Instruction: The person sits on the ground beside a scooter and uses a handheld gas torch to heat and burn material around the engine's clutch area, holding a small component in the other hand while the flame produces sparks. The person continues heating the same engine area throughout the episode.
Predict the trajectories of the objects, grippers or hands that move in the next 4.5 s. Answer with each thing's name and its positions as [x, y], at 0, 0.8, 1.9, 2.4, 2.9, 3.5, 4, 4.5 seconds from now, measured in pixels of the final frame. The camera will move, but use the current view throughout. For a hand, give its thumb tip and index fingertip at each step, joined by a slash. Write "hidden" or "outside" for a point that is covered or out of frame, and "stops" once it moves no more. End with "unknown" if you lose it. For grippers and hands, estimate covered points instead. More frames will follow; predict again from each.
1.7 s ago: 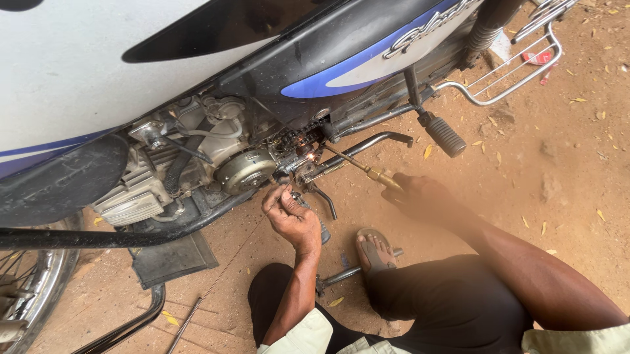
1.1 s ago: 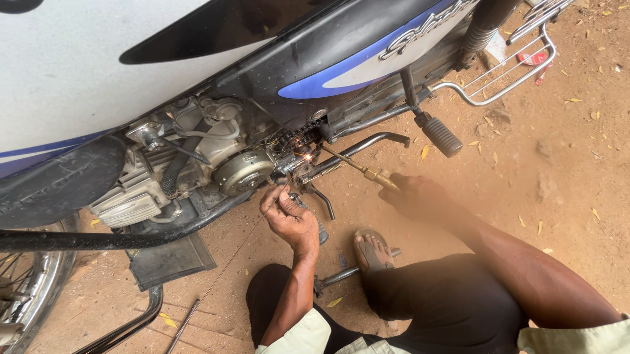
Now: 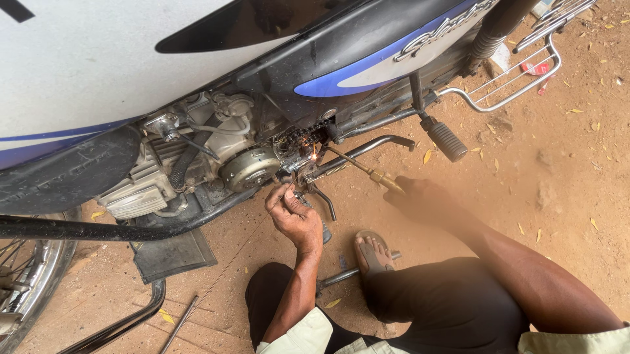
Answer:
right hand: [389, 196]/[394, 194] [387, 196]/[396, 193] [388, 196]/[395, 192] [386, 196]/[392, 194] [389, 202]/[385, 197] [398, 207]/[387, 197] stops

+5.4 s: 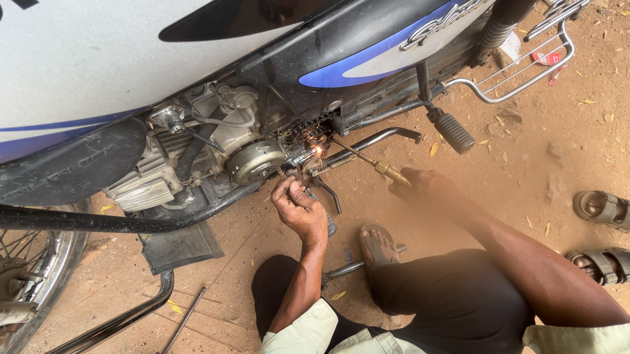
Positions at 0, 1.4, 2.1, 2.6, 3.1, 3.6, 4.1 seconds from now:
right hand: [405, 199]/[394, 191] [395, 191]/[400, 184] [397, 194]/[396, 189] [403, 199]/[396, 195] [400, 196]/[397, 192] stops

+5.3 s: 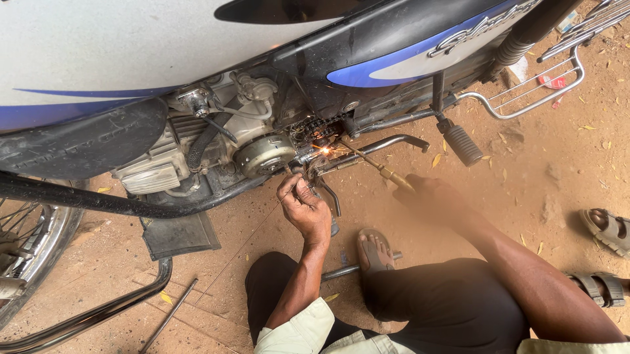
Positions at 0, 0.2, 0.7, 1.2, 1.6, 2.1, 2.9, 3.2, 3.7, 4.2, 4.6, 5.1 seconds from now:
right hand: [403, 199]/[402, 196] [403, 200]/[401, 197] [403, 199]/[403, 196] [404, 201]/[402, 198] [401, 195]/[404, 191] [399, 192]/[406, 192] stops

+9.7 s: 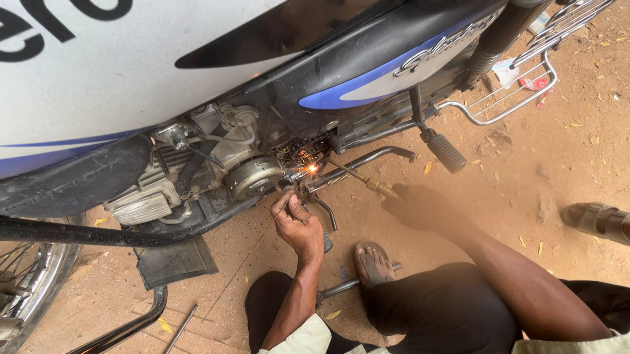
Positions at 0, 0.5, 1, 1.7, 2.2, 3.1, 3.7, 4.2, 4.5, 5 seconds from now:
right hand: [386, 201]/[393, 200] [387, 203]/[379, 191] [386, 204]/[380, 193] [387, 204]/[376, 187] [386, 202]/[377, 188] [386, 203]/[381, 194] [386, 202]/[380, 192] [386, 202]/[383, 193] [386, 202]/[382, 192] [386, 203]/[379, 190]

